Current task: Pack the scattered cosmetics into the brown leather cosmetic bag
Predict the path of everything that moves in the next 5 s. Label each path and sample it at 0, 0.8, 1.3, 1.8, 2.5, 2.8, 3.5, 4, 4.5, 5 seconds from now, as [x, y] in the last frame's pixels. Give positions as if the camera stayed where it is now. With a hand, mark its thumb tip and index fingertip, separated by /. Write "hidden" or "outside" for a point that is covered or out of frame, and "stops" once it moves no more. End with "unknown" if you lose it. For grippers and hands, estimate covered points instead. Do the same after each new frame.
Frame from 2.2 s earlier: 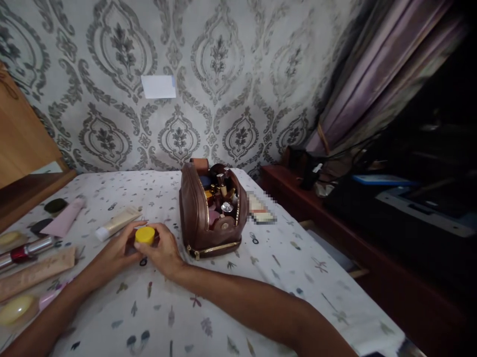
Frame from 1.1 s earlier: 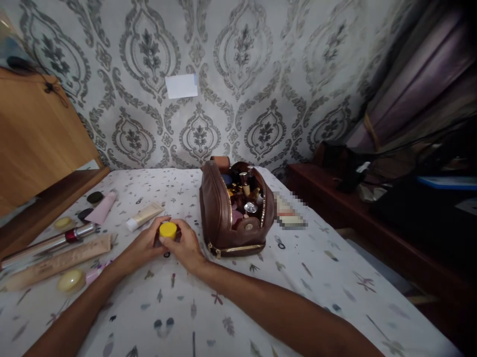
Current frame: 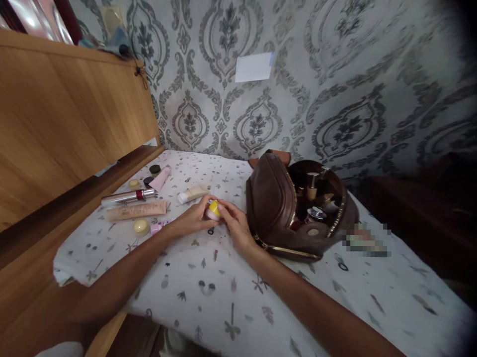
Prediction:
small jar with yellow lid: [214, 209] [232, 211] [279, 187] [329, 167] [295, 200] [296, 201] [297, 202] hidden hidden hidden
left hand: [219, 224]/[219, 200] [225, 228]/[225, 216] [224, 226]/[225, 217] [225, 225]/[227, 220] [225, 227]/[226, 227] stops
right hand: [218, 204]/[214, 201] [232, 199]/[227, 200] [286, 165]/[275, 166] [339, 171]/[337, 156] [306, 203]/[298, 197] [299, 203]/[295, 195] [309, 197]/[302, 193] [305, 204]/[297, 197] [298, 203]/[291, 195] [299, 203]/[292, 195]

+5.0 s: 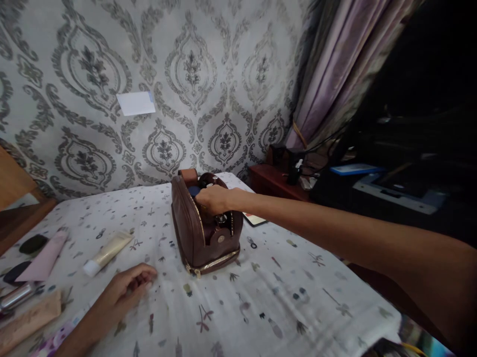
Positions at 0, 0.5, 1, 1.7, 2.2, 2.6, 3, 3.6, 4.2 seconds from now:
left hand: [152, 277]/[157, 277] [152, 278]/[157, 278] [152, 284]/[158, 279] [73, 253]/[82, 242] outside [18, 275]/[15, 281] [42, 276]/[45, 269] [64, 268]/[76, 266] outside
right hand: [207, 215]/[202, 208] [209, 206]/[206, 207] [141, 312]/[147, 303] [136, 281]/[141, 289] [127, 285]/[139, 293] [123, 288]/[137, 296] [123, 290]/[138, 295] [120, 292]/[138, 296] [119, 292]/[136, 298]

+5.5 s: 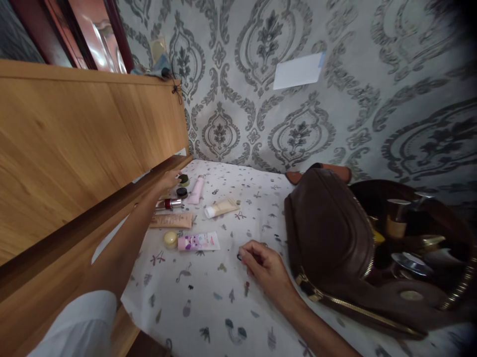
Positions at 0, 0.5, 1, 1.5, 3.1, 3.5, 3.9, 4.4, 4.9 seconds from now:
silver bottle with red band: [164, 204] [162, 205] [163, 200] [227, 217] [241, 241] stops
right hand: [239, 248]/[245, 262] [241, 248]/[246, 262] [240, 249]/[246, 262] [251, 246]/[237, 245] [244, 252]/[244, 257] stops

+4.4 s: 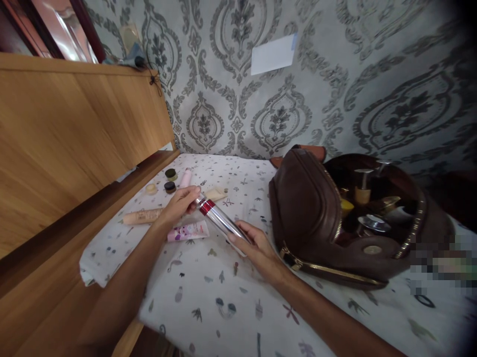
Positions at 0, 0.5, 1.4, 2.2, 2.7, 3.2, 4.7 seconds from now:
silver bottle with red band: [223, 222] [223, 222] [223, 222] [226, 219] [232, 207] [275, 195] hidden
left hand: [201, 187]/[196, 201] [200, 192]/[207, 186] [201, 192]/[205, 189] unknown
right hand: [227, 233]/[230, 238] [228, 231]/[231, 237] [229, 230]/[234, 239] [229, 244]/[235, 239] [230, 250]/[238, 239] [280, 267]/[270, 226] [347, 177]/[339, 179]

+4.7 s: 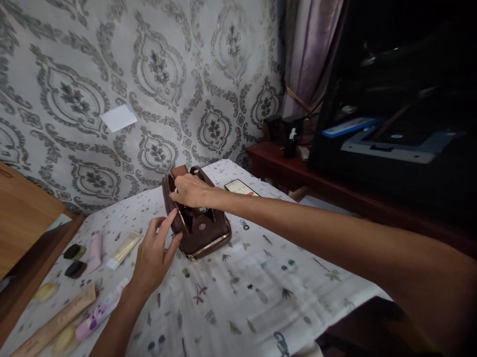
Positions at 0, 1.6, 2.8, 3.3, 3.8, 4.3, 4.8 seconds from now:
left hand: [178, 233]/[176, 208] [177, 233]/[177, 210] [177, 235]/[175, 211] [178, 234]/[176, 211] [178, 235]/[175, 211] [177, 237]/[174, 211] [162, 247]/[163, 231]
right hand: [173, 196]/[178, 194] [180, 208]/[176, 204] [192, 218]/[187, 219] [193, 224]/[192, 226] [191, 214]/[193, 221] [192, 188]/[181, 190] [164, 311]/[175, 309]

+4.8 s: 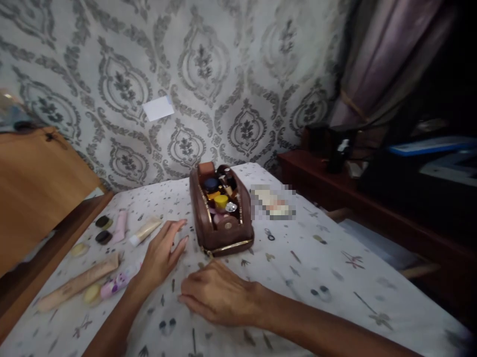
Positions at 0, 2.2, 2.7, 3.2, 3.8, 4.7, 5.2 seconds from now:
green jar with dark lid: [104, 222] [101, 217] [158, 243] [162, 242] [155, 247] [159, 242] [147, 242]
left hand: [185, 237]/[188, 221] [110, 212]/[108, 213] [163, 250]/[164, 236] [169, 247]/[173, 231] [164, 251]/[169, 238] [169, 253]/[168, 234] [165, 254]/[167, 235]
right hand: [183, 298]/[192, 300] [166, 266]/[158, 266] [160, 266]/[163, 240] [164, 254]/[166, 237] [162, 260]/[165, 247] [163, 247]/[167, 239] [164, 251]/[164, 233]

